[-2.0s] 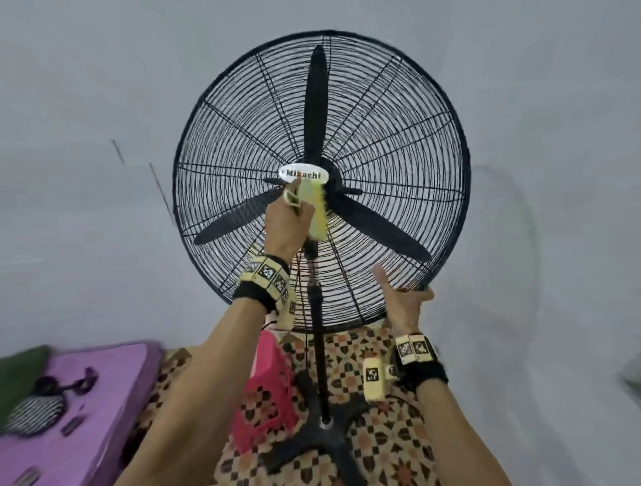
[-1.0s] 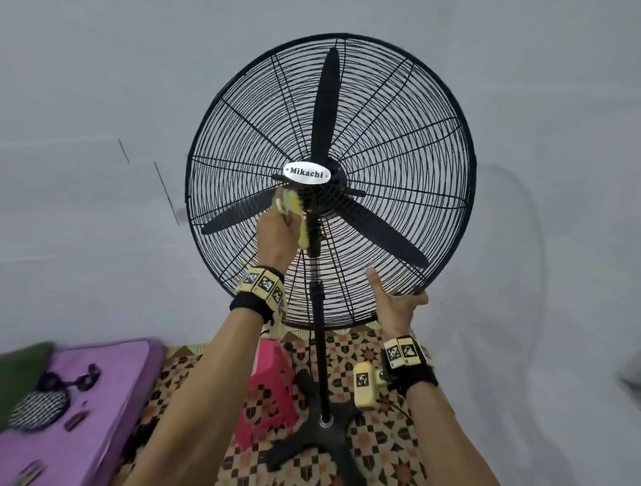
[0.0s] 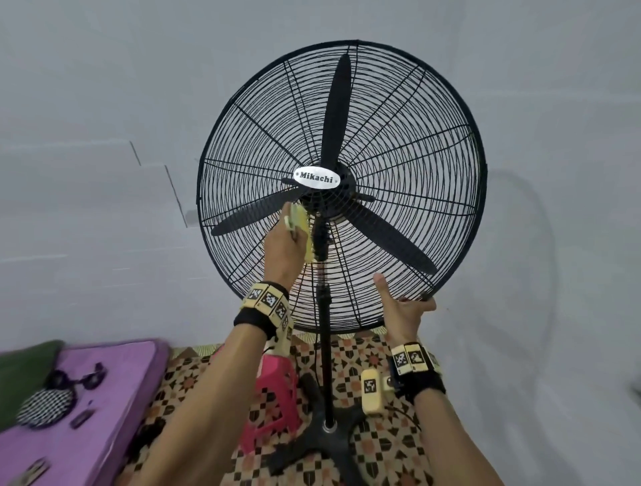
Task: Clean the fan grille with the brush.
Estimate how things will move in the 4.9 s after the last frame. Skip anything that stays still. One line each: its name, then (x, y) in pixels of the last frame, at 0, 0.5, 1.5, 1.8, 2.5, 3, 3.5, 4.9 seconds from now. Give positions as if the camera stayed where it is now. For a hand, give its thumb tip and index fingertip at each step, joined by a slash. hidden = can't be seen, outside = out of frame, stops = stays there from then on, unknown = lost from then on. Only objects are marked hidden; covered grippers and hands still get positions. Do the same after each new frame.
yellow hand brush: (301, 226) (322, 236) (313, 250) (290, 256) (274, 264) (315, 282) (268, 278) (290, 306)
left hand: (300, 228)/(286, 201) (317, 238)/(307, 208) (311, 251)/(312, 247) (292, 256)/(291, 255) (269, 264)/(270, 242) (300, 295)/(302, 290) (264, 283)/(263, 284) (287, 318)/(278, 288)
right hand: (376, 275)/(423, 286) (375, 277)/(422, 288) (375, 278)/(421, 291) (374, 278)/(420, 292) (357, 291)/(405, 314) (356, 290)/(409, 318) (354, 294)/(408, 325) (337, 297)/(389, 319)

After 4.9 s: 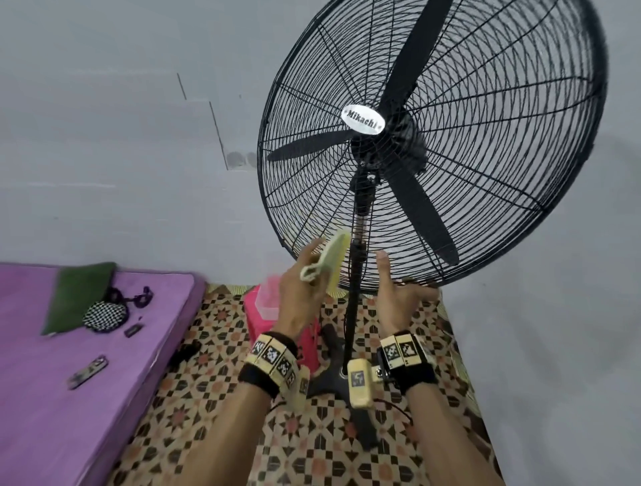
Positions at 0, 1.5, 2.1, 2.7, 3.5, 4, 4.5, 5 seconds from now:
yellow hand brush: (332, 256) (309, 274) (297, 249) (341, 266) (378, 259) (386, 216) (388, 169) (377, 129)
black pedestal fan: (406, 136) (407, 138) (411, 137) (406, 137) (381, 134) stops
left hand: (326, 267)/(321, 236) (302, 298)/(296, 271) (296, 278)/(292, 250) (332, 266)/(332, 242) (390, 282)/(380, 244) (400, 239)/(384, 204) (399, 194)/(386, 153) (395, 156)/(377, 116)
right hand: (381, 252)/(431, 283) (380, 254)/(427, 287) (379, 257)/(427, 288) (381, 256)/(430, 288) (427, 241)/(481, 252) (429, 245)/(468, 250) (432, 236)/(482, 235) (435, 236)/(485, 235)

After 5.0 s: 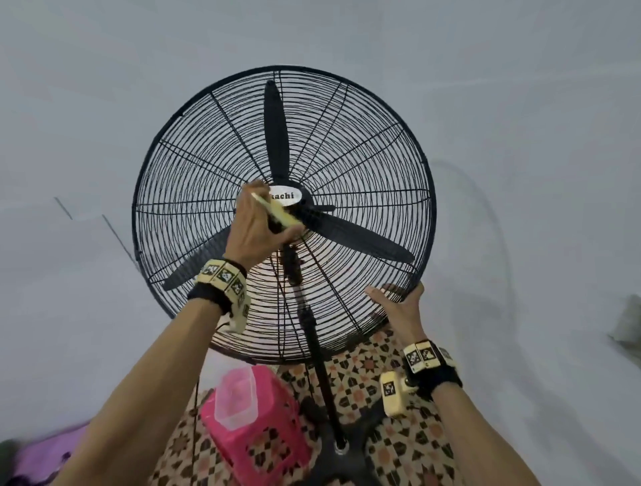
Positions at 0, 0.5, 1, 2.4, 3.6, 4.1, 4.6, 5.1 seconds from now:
yellow hand brush: (278, 211) (311, 261) (283, 237) (294, 282) (314, 330) (321, 350) (314, 352) (302, 355)
black pedestal fan: (285, 211) (288, 212) (290, 210) (291, 211) (292, 210) (297, 210) stops
left hand: (304, 231)/(275, 200) (323, 278)/(302, 243) (306, 260)/(276, 229) (318, 308)/(291, 279) (335, 364)/(311, 328) (339, 380)/(321, 343) (332, 383)/(317, 354) (328, 384)/(313, 371)
right hand: (367, 290)/(408, 271) (364, 293)/(408, 276) (356, 299)/(401, 282) (347, 308)/(397, 298) (377, 296)/(397, 281) (372, 298)/(404, 278) (370, 299)/(402, 281) (368, 301)/(401, 285)

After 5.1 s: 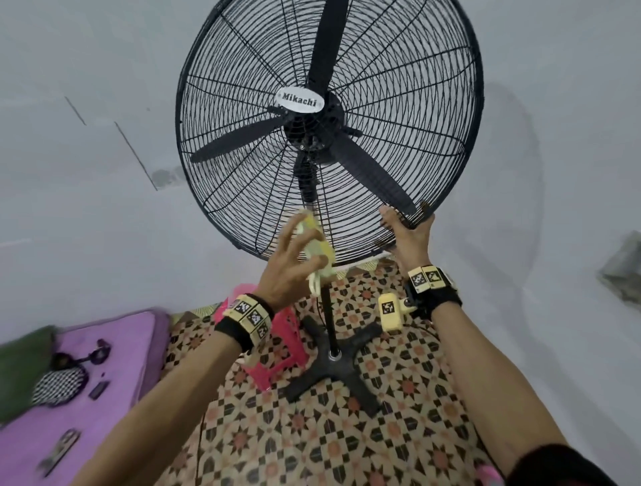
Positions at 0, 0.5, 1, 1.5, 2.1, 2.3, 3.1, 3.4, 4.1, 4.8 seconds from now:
yellow hand brush: (317, 250) (319, 258) (309, 120) (314, 127) (324, 128) (326, 122) (320, 132) (307, 131) (285, 141) (285, 153)
black pedestal fan: (322, 118) (322, 117) (317, 117) (316, 120) (318, 122) (319, 122) (324, 121) (331, 120) (339, 118) (339, 118)
left hand: (337, 276)/(326, 261) (337, 284)/(326, 263) (325, 138)/(296, 91) (332, 139)/(306, 119) (314, 107)/(312, 117) (321, 96)/(320, 96) (330, 124)/(320, 118) (305, 127)/(299, 121) (286, 142)/(271, 118) (289, 154)/(282, 138)
right hand: (381, 209)/(413, 202) (380, 210)/(414, 203) (383, 207)/(417, 192) (392, 199)/(416, 186) (395, 200)/(419, 187) (395, 203)/(419, 188) (392, 204)/(418, 189) (383, 213)/(415, 199) (357, 229)/(408, 224) (356, 229)/(402, 222)

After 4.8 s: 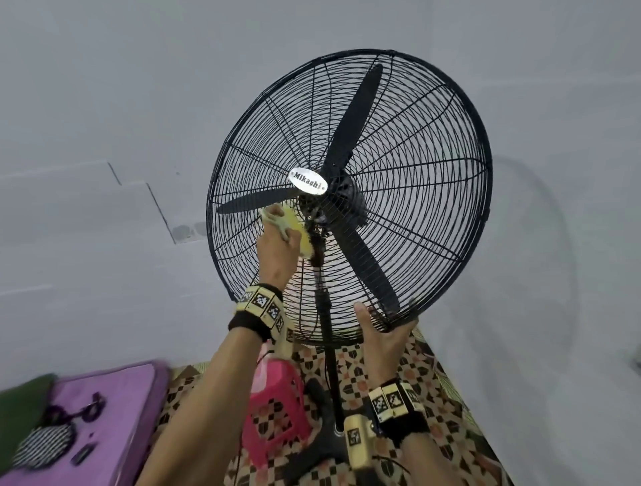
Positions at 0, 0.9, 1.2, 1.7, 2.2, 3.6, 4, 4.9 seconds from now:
yellow hand brush: (290, 227) (293, 242) (308, 229) (292, 246) (273, 270) (271, 307) (260, 306) (263, 320)
black pedestal fan: (343, 197) (340, 198) (343, 200) (336, 196) (311, 192) (296, 196) (292, 198) (306, 198)
left hand: (294, 228)/(288, 214) (293, 246)/(283, 232) (304, 235)/(294, 217) (286, 254)/(276, 237) (271, 278)/(257, 267) (268, 310)/(266, 301) (260, 310)/(259, 298) (261, 320)/(263, 328)
right hand: (356, 305)/(406, 298) (404, 274)/(442, 268) (396, 282)/(423, 270) (385, 282)/(417, 264) (373, 270)/(409, 243) (367, 278)/(399, 260) (360, 280)/(396, 263) (346, 294)/(393, 276)

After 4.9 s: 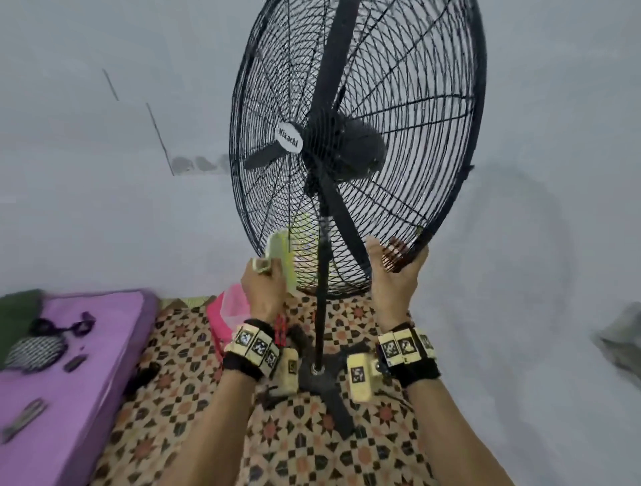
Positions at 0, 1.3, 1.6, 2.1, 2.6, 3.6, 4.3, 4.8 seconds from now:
yellow hand brush: (279, 257) (308, 278) (283, 281) (328, 289) (315, 293) (327, 296) (340, 294) (360, 247)
black pedestal fan: (345, 137) (354, 144) (352, 144) (352, 145) (353, 145) (354, 148) (352, 146) (342, 138)
left hand: (279, 256)/(278, 264) (308, 288)/(307, 286) (284, 289)/(281, 287) (326, 302)/(324, 281) (322, 311)/(309, 286) (319, 322)/(308, 298) (333, 316)/(322, 289) (363, 252)/(356, 242)
right hand: (371, 239)/(415, 230) (371, 239)/(411, 231) (369, 240)/(410, 231) (384, 229)/(422, 223) (377, 233)/(412, 227) (373, 235)/(410, 229) (380, 238)/(414, 228) (414, 219)/(432, 208)

